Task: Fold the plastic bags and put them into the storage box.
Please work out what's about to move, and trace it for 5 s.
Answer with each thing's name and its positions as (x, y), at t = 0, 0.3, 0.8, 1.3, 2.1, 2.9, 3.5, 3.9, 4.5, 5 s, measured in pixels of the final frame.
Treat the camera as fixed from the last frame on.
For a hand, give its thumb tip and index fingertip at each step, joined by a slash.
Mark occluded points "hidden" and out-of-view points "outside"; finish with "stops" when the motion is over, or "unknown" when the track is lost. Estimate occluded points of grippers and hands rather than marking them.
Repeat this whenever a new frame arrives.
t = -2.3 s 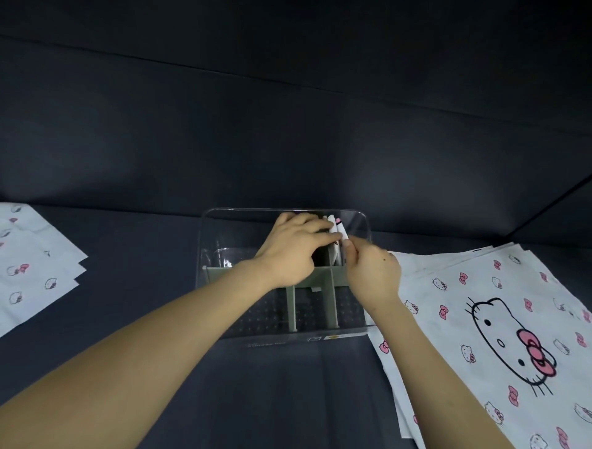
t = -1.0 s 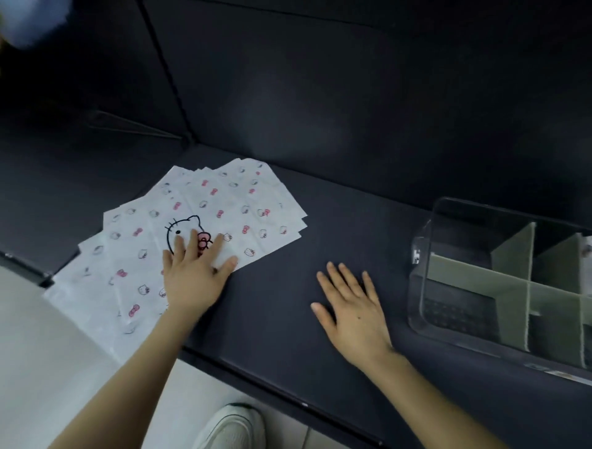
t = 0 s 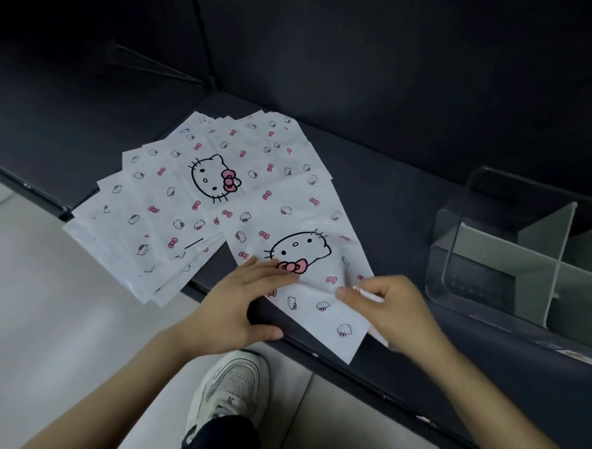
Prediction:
white Hello Kitty plastic bag: (298, 255) (307, 244) (275, 218) (297, 228) (317, 249) (334, 257) (356, 272) (362, 274) (365, 274) (370, 277)
left hand: (286, 330)/(297, 273) (281, 259)/(292, 257) (233, 203)/(250, 209) (234, 188)/(243, 195) (255, 248)/(249, 256) (307, 269)/(307, 253) (324, 293)/(323, 270) (327, 296)/(330, 270) (331, 301)/(335, 268) (333, 298)/(341, 270)
right hand: (333, 287)/(360, 320) (351, 213)/(337, 238) (350, 222)/(338, 193) (356, 195)/(340, 210) (359, 276)/(356, 282) (382, 275)/(384, 286) (409, 289)/(410, 297) (418, 293)/(418, 302) (346, 328)/(345, 302) (408, 323)/(406, 317)

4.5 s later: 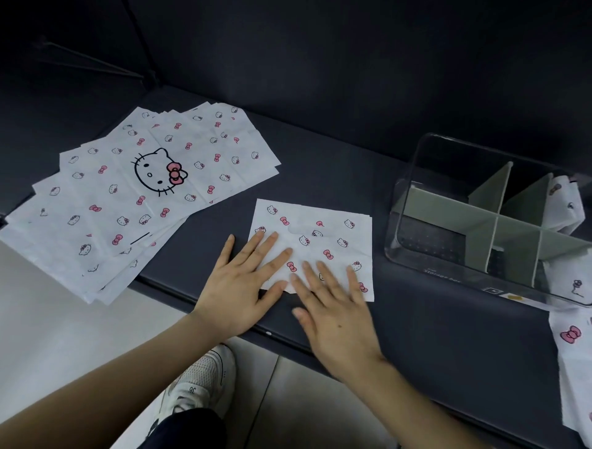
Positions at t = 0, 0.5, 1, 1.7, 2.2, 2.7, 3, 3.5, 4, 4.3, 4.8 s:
white Hello Kitty plastic bag: (311, 250) (315, 252) (318, 283) (322, 280) (325, 277) (324, 279) (324, 279) (324, 280) (330, 289) (325, 290) (326, 264)
left hand: (283, 280)/(287, 249) (284, 277)/(292, 251) (287, 317)/(300, 300) (282, 252)/(277, 244) (289, 250)/(283, 233) (325, 277)/(317, 251) (331, 285)/(319, 252) (329, 288)/(323, 250) (325, 293)/(340, 252) (335, 335)/(345, 297) (321, 281)/(324, 288)
right hand: (297, 304)/(299, 281) (356, 293)/(356, 287) (358, 329)/(359, 326) (375, 282)/(377, 297) (376, 277)/(395, 298) (376, 272)/(381, 291) (337, 287)/(338, 266) (378, 287)/(379, 273) (356, 297)/(366, 301) (352, 312)/(368, 320) (377, 251)/(363, 260)

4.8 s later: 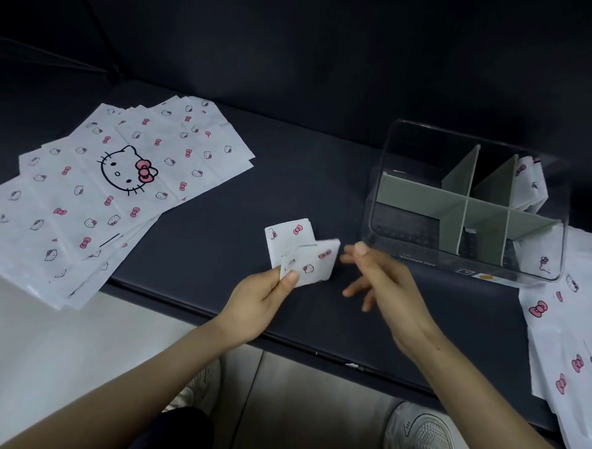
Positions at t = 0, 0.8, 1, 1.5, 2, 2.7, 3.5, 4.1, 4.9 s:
white Hello Kitty plastic bag: (302, 256) (300, 259) (302, 260) (303, 258) (328, 278) outside (548, 186) (561, 177) hidden
white Hello Kitty plastic bag: (128, 170) (128, 170) (128, 170) (128, 170) (128, 170) (128, 170) (128, 170) (128, 170) (179, 197)
left hand: (296, 273)/(303, 280) (283, 253)/(285, 240) (297, 257)/(300, 238) (301, 264)/(292, 243) (329, 243)/(323, 237) (524, 176)/(549, 156) (509, 185)/(542, 170) (215, 191)/(196, 189) (189, 225)/(198, 217)
right hand: (347, 240)/(337, 249) (315, 259)/(318, 272) (313, 259)/(316, 271) (320, 274)/(328, 283) (355, 288)/(363, 282) outside (555, 186)/(538, 205) (300, 237)/(296, 221) (289, 240)/(297, 214)

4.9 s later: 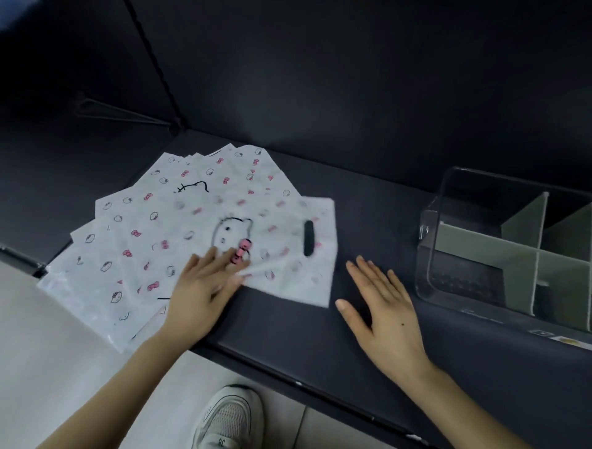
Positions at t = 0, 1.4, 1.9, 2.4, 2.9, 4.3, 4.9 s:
white Hello Kitty plastic bag: (236, 244) (304, 276) (299, 286) (318, 302) (322, 304) (315, 325) (315, 323)
left hand: (243, 271)/(248, 260) (238, 271)/(251, 281) (244, 295)/(244, 282) (258, 316)/(276, 278) (301, 302)/(300, 280) (253, 330)/(237, 339) (280, 342)/(302, 319)
right hand: (343, 291)/(348, 261) (369, 194)/(340, 217) (354, 295)/(350, 297) (370, 312)/(382, 328) (369, 308)/(380, 324) (372, 322)/(377, 336) (372, 322)/(378, 334)

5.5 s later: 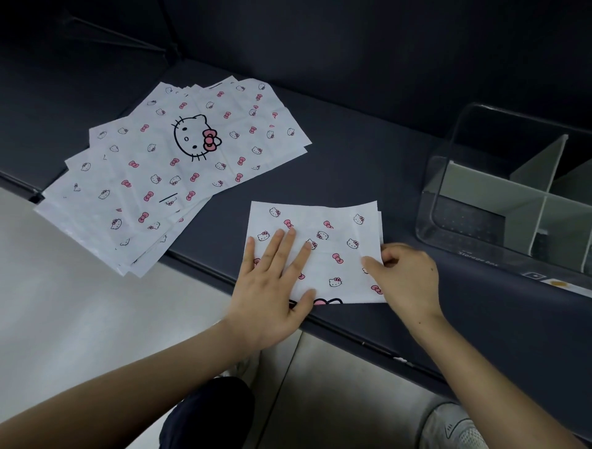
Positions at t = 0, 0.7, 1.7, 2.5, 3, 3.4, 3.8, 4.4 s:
white Hello Kitty plastic bag: (315, 253) (316, 255) (316, 236) (318, 230) (319, 232) (315, 231) (320, 232) (334, 243)
left hand: (311, 288)/(305, 245) (319, 295)/(308, 246) (268, 232)/(280, 235) (260, 207)/(252, 204) (315, 228)/(311, 207) (322, 238)/(313, 203) (325, 240)/(315, 199) (327, 242)/(336, 204)
right hand: (370, 260)/(374, 270) (393, 292)/(390, 260) (363, 246)/(363, 243) (372, 219)/(376, 228) (372, 218)/(377, 232) (356, 227)/(360, 199) (365, 241)/(370, 209) (365, 253)/(370, 256)

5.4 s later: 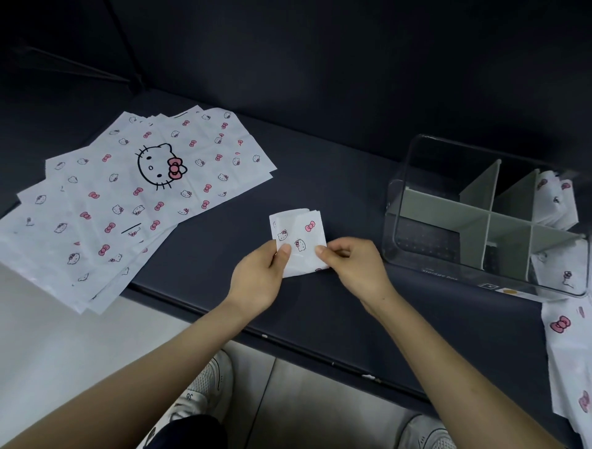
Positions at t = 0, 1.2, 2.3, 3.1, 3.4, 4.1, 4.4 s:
white Hello Kitty plastic bag: (299, 243) (300, 248) (298, 250) (566, 242) outside outside outside
left hand: (285, 242)/(283, 265) (304, 252)/(310, 225) (304, 248)/(287, 208) (489, 218)/(499, 198) (534, 217)/(567, 190) (483, 227)/(557, 189) (542, 224)/(553, 202)
right hand: (315, 246)/(316, 256) (311, 249)/(320, 255) (322, 263)/(324, 258) outside outside outside outside

